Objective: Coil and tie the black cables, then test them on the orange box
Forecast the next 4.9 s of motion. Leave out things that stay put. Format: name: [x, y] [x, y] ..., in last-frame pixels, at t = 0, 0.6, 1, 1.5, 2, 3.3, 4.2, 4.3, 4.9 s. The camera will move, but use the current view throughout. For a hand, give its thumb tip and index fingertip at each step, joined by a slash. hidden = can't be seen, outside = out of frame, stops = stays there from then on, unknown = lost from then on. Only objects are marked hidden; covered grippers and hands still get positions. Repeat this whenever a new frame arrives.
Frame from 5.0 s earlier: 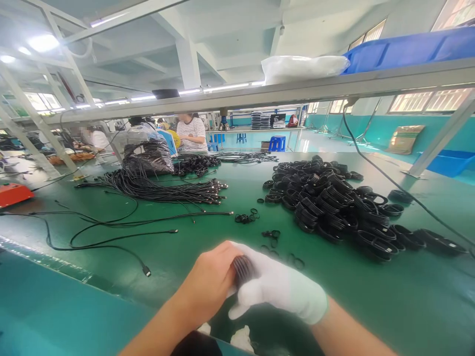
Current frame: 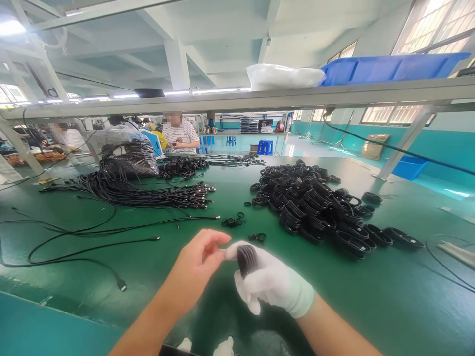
black cable: [247, 260] [234, 268] [233, 266] [229, 268] [229, 261] [243, 246] hidden hidden hidden
black cable: [11, 266] [11, 266] [11, 266] [11, 266] [11, 266] [11, 266] outside outside hidden
left hand: [226, 251]/[232, 244] [220, 252]/[232, 250] [230, 257]/[236, 247] [216, 256]/[231, 255] [232, 270]/[227, 277] [189, 249]/[188, 247] [94, 287]/[111, 276] [113, 275]/[118, 278] [236, 254]/[236, 269]
right hand: [248, 292]/[228, 256] [243, 250]/[224, 267] [233, 257]/[218, 260] [223, 293]/[216, 264] [224, 292]/[223, 265] [245, 237]/[234, 241] [259, 200]/[263, 197] [253, 196]/[257, 190] [235, 278]/[217, 294]

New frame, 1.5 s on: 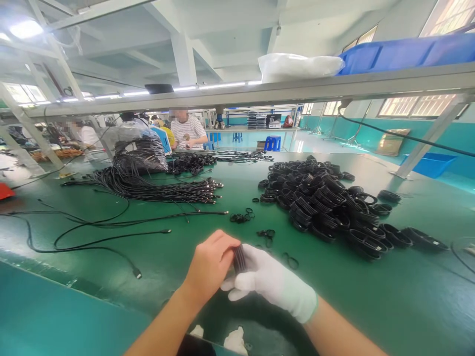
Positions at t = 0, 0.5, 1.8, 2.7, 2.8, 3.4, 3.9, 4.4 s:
black cable: [239, 260] [239, 253] [252, 240] hidden hidden hidden hidden hidden
black cable: [40, 251] [40, 251] [40, 251] outside [7, 254] hidden [197, 262] hidden
left hand: [225, 248]/[240, 248] [242, 262]/[237, 268] [199, 241]/[198, 239] [111, 273]/[126, 263] [128, 263]/[132, 265] [246, 247]/[247, 261] [237, 258]/[242, 268] [244, 253]/[237, 254]
right hand: [234, 283]/[226, 256] [235, 282]/[233, 257] [255, 231]/[243, 235] [267, 195]/[271, 192] [261, 191]/[265, 184] [246, 270]/[228, 284] [284, 225]/[269, 228] [254, 266]/[224, 270]

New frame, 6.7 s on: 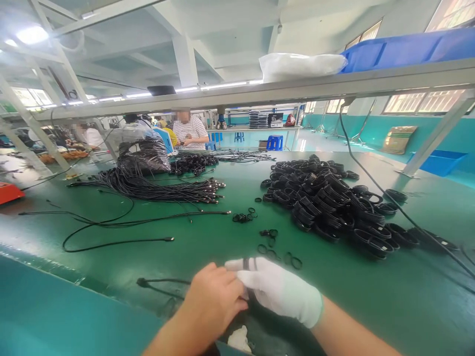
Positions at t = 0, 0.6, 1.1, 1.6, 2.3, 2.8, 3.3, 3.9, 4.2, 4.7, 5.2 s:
black cable: [248, 277] [247, 282] [249, 267] [242, 303] [241, 281] [242, 289] [246, 294] [241, 292] [242, 288] [246, 267] [241, 275]
left hand: [242, 293]/[236, 300] [227, 260]/[233, 270] [233, 283]/[233, 297] [237, 290]/[229, 286] [229, 271]/[238, 276] [234, 283]/[243, 281] [231, 281]/[248, 274] [233, 272]/[247, 284] [232, 265]/[247, 278] [233, 256]/[234, 252] [225, 264]/[230, 266]
right hand: [239, 272]/[229, 265] [246, 265]/[236, 260] [242, 256]/[234, 247] [239, 310]/[227, 305] [240, 294]/[222, 307] [243, 315]/[227, 331] [251, 338]/outside [269, 241]/[246, 275] [249, 294]/[220, 262] [235, 275]/[226, 269] [229, 287]/[226, 278]

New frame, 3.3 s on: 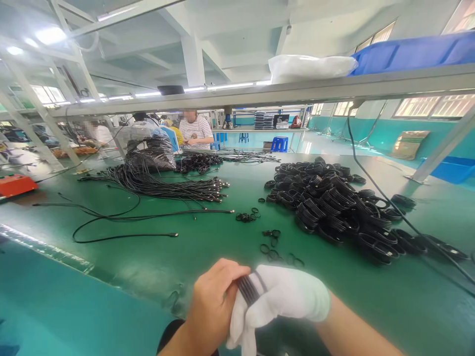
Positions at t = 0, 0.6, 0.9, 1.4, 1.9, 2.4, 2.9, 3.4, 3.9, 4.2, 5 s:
black cable: [249, 289] [245, 286] [245, 282] [249, 264] [245, 271] [259, 256] [281, 233] [286, 228] [267, 240] [265, 246] [256, 255]
small black tie band: hidden hidden hidden hidden hidden hidden hidden [254, 247] [252, 249] [252, 257] [249, 274]
left hand: [235, 276]/[252, 270] [237, 267]/[250, 280] [236, 261]/[251, 274] [237, 253]/[238, 249] [229, 260]/[234, 263] [236, 247]/[236, 245] [257, 248]/[258, 250] [249, 244]/[251, 245] [244, 247]/[245, 255] [240, 253]/[242, 266] [245, 280]/[254, 247]
right hand: [255, 329]/[241, 350] [275, 238]/[250, 271] [254, 287]/[225, 257] [239, 269]/[230, 264] [233, 281]/[230, 273] [252, 252]/[245, 253] [268, 224]/[267, 226] [270, 220]/[276, 219] [251, 238]/[255, 236] [262, 261]/[254, 255] [248, 275]/[240, 241]

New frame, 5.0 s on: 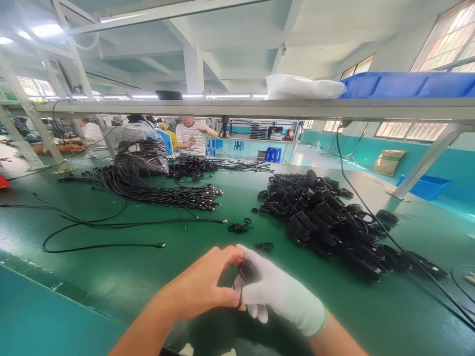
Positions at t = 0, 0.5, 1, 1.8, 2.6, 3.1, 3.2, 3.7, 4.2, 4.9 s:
black cable: [249, 273] [244, 278] [247, 261] [249, 269] [235, 272] [235, 269] [234, 270] [235, 273] [234, 269] [232, 266]
small black tie band: [240, 295] [250, 303] [233, 268] [228, 266] hidden hidden hidden hidden hidden hidden
left hand: [236, 302]/[247, 264] [248, 314]/[249, 282] [231, 262]/[232, 284] [234, 262]/[248, 253] [236, 253]/[245, 250] [221, 261]/[237, 258] [220, 259]/[236, 259] [221, 257]/[236, 258] [222, 254]/[234, 254] [223, 247]/[231, 243]
right hand: [240, 297]/[232, 256] [231, 298]/[225, 259] [245, 287]/[236, 262] [247, 299]/[236, 280] [241, 268]/[228, 255] [233, 292]/[226, 266] [232, 290]/[225, 268] [236, 279]/[225, 267] [243, 264]/[227, 261] [236, 278]/[227, 262]

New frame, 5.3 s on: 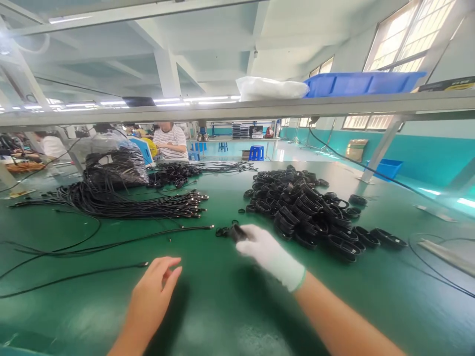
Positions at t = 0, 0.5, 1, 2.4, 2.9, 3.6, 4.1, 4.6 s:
black cable: [78, 248] [78, 248] [83, 260] [17, 304] outside [168, 325] [251, 349] [250, 335]
left hand: [179, 270]/[181, 266] [153, 301]/[161, 299] [111, 256]/[108, 253] [157, 254]/[162, 254] [232, 296]/[229, 320] unknown
right hand: [239, 244]/[238, 229] [262, 205]/[264, 205] [242, 210]/[245, 201] [225, 297]/[198, 318] [228, 343]/outside [263, 239]/[246, 234] [238, 322]/[203, 324] [242, 311]/[212, 319]

